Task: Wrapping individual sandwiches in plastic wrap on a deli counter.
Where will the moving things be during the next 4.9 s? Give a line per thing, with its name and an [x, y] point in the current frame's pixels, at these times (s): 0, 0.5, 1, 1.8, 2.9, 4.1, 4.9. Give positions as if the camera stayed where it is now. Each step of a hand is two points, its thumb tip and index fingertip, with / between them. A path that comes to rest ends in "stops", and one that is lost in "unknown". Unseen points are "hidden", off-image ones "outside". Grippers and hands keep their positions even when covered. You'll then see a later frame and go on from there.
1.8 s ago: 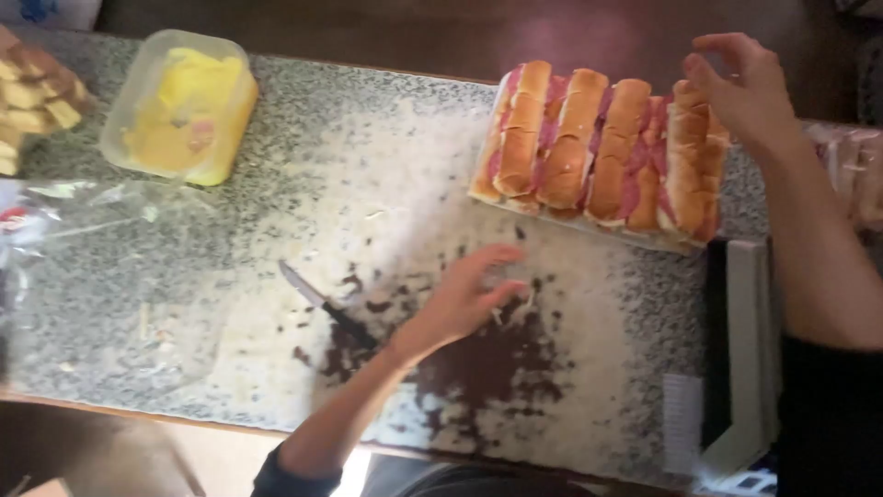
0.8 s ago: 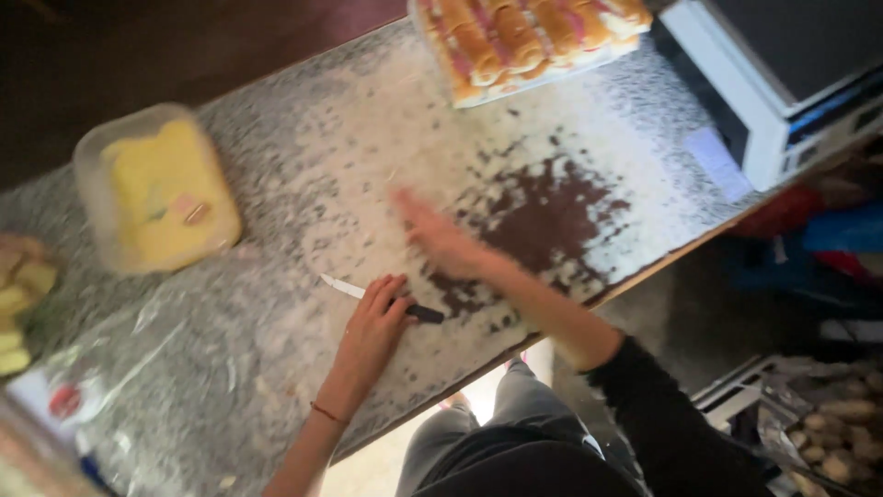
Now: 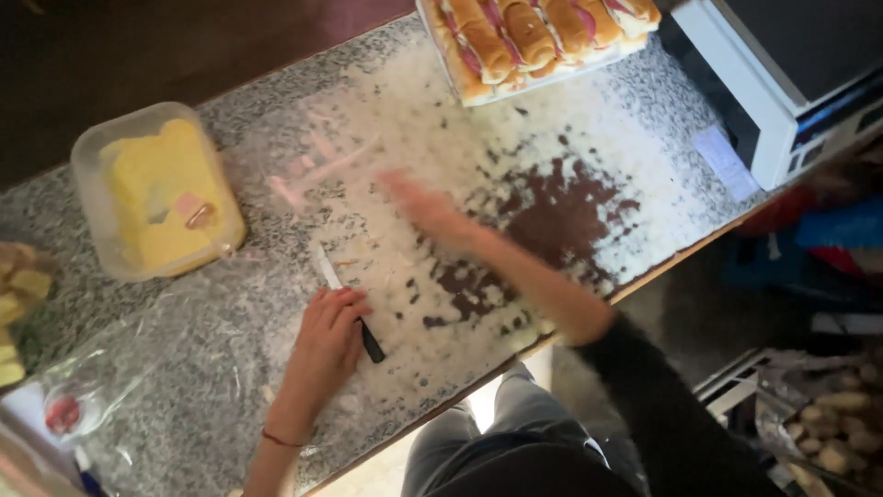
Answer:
black-handled knife: [348, 302] [348, 297] [348, 297] [348, 297] [114, 455] hidden [135, 408]
small translucent plastic sheet: [310, 163] [278, 77] [277, 84] [200, 473] outside [161, 418] [182, 365]
left hand: [360, 327]/[370, 312] [348, 149]/[307, 122] [311, 106]/[308, 111] [270, 379]/[234, 380] [146, 465]/[168, 480] [152, 408]/[152, 422] [191, 290]/[167, 308]
right hand: [399, 200]/[379, 178] [433, 179]/[451, 123] [388, 221]/[371, 174] [386, 287]/[356, 251] [287, 225]/[272, 196] [244, 331]/[206, 290] [238, 370]/[216, 349]

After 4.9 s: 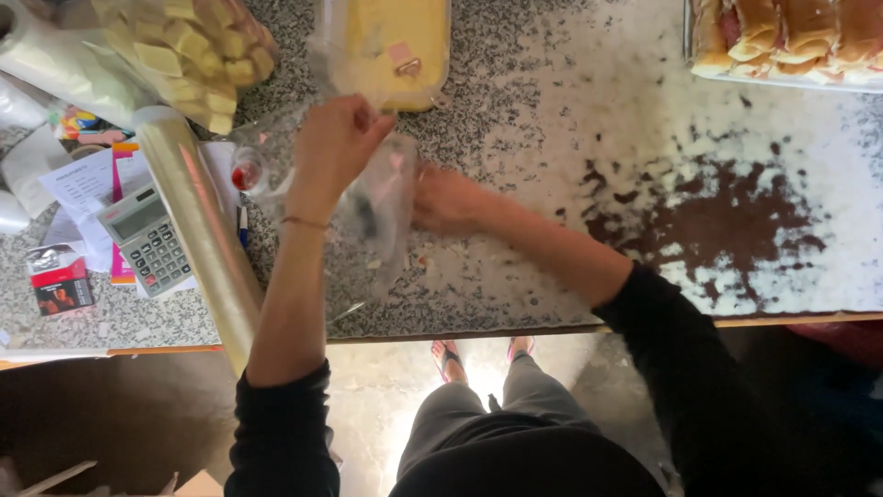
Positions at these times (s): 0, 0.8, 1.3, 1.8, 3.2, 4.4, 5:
black-handled knife: [362, 207] [362, 207] [362, 207] [362, 207] hidden [309, 181] [253, 184]
small translucent plastic sheet: [370, 186] [394, 176] [394, 176] [394, 176] [319, 171] [317, 142] [277, 164]
crinkled clear plastic sheet: [324, 214] [324, 214] [324, 214] [324, 214] [333, 215] [312, 164] [290, 194]
left hand: [401, 128]/[372, 135] [454, 328]/[491, 335] [459, 331]/[483, 316] [357, 282]/[374, 271] [341, 150]/[328, 142] [331, 195]/[315, 207] [272, 220]/[279, 235]
right hand: [398, 217]/[383, 192] [422, 305]/[399, 292] [463, 385]/[444, 384] [430, 161]/[453, 92] [343, 349]/[309, 296] [368, 179]/[349, 152] [296, 266]/[272, 164]

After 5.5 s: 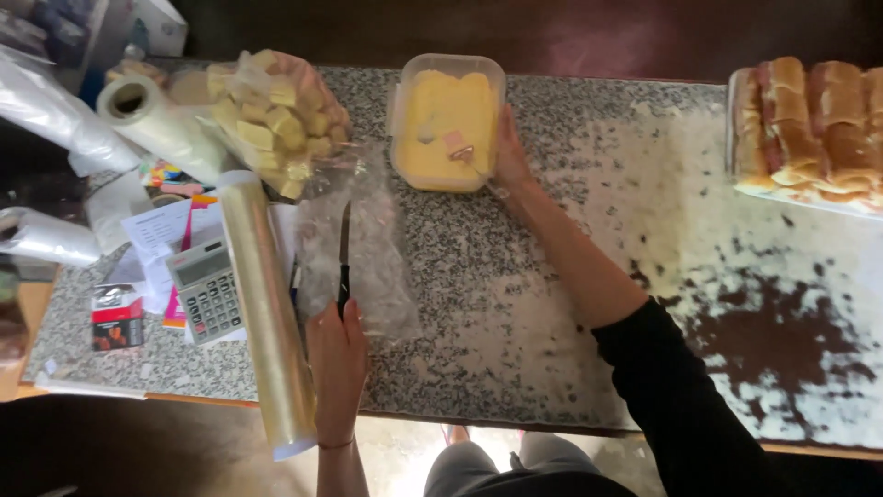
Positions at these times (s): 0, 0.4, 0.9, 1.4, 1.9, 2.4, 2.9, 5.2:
black-handled knife: [344, 265] [296, 273] [309, 276] [436, 266] [422, 325] [440, 329] stops
long roll of cling film: [266, 315] [266, 315] [266, 315] [264, 301] [237, 330] [562, 254] [673, 230] hidden
plastic tub of yellow spread: [447, 123] [398, 123] stops
left hand: [352, 300]/[358, 327] [312, 323]/[328, 307] [331, 329]/[362, 322] [325, 350]/[248, 344] [266, 429]/[195, 384] [635, 415]/[511, 303] [595, 253]/[586, 241] unknown
right hand: [503, 102]/[472, 97] [491, 119]/[477, 122] [428, 257]/[412, 252] [432, 289]/[425, 295] [416, 336]/[438, 328] [575, 276]/[562, 283] [684, 242]/[671, 214] outside

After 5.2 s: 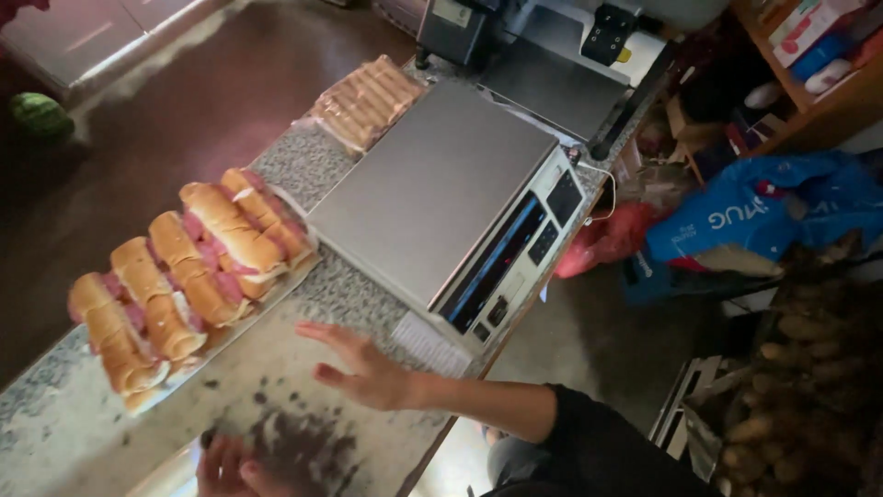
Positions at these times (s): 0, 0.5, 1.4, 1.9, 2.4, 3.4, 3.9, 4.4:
long roll of cling film: hidden [162, 484] [162, 484] [162, 484] [162, 484] [184, 485] [191, 489] outside
right hand: [314, 370]/[294, 333] [304, 405]/[227, 374] outside outside outside outside outside/[32, 405] [14, 357]/[36, 347]

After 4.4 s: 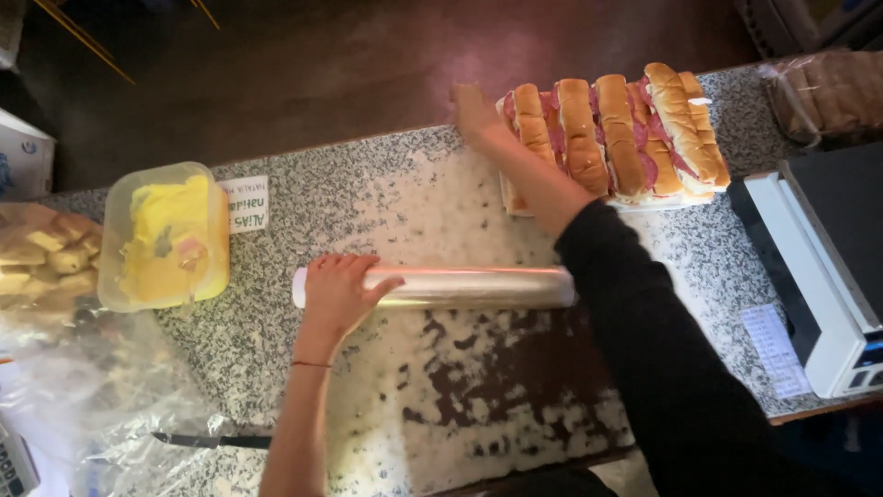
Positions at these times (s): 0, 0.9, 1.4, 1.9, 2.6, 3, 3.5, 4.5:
long roll of cling film: [433, 287] [404, 258] [411, 254] [411, 254] [411, 255] [411, 255] [412, 254] [402, 264]
left hand: [399, 277]/[382, 260] [347, 289]/[335, 266] [342, 283]/[333, 272] [342, 278]/[339, 269] [342, 272]/[335, 270] [345, 272]/[336, 268] [350, 271]/[338, 265] [379, 239]/[354, 239]
right hand: [450, 101]/[456, 105] [425, 291]/[422, 258] [429, 275]/[433, 270] [432, 272]/[440, 270] [423, 268]/[440, 271] [414, 267]/[430, 265] [400, 273]/[413, 261] [454, 263]/[453, 252]

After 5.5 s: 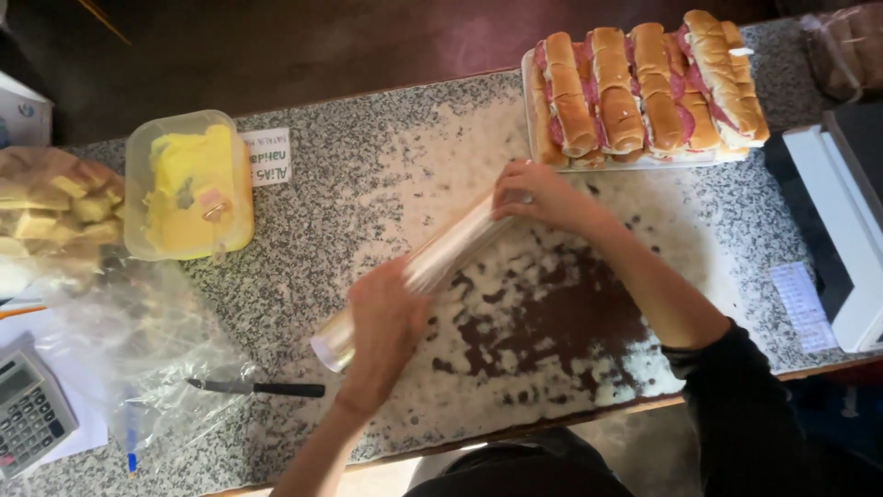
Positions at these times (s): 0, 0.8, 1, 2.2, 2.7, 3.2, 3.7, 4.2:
long roll of cling film: [425, 268] [408, 212] [411, 209] [400, 231] [406, 212] [402, 219] [369, 202] [391, 206]
left hand: [440, 302]/[413, 268] [314, 215]/[308, 218] [328, 237]/[306, 223] [436, 213]/[413, 190] [383, 211]/[377, 217] [376, 158]/[367, 163] [337, 110]/[338, 122] [284, 95]/[285, 107]
right hand: [495, 216]/[496, 207] [475, 155]/[474, 147] [490, 146]/[493, 131] [471, 127]/[478, 141] [487, 113]/[486, 122] [465, 182]/[460, 187] [404, 114]/[397, 113] [386, 307]/[429, 245]

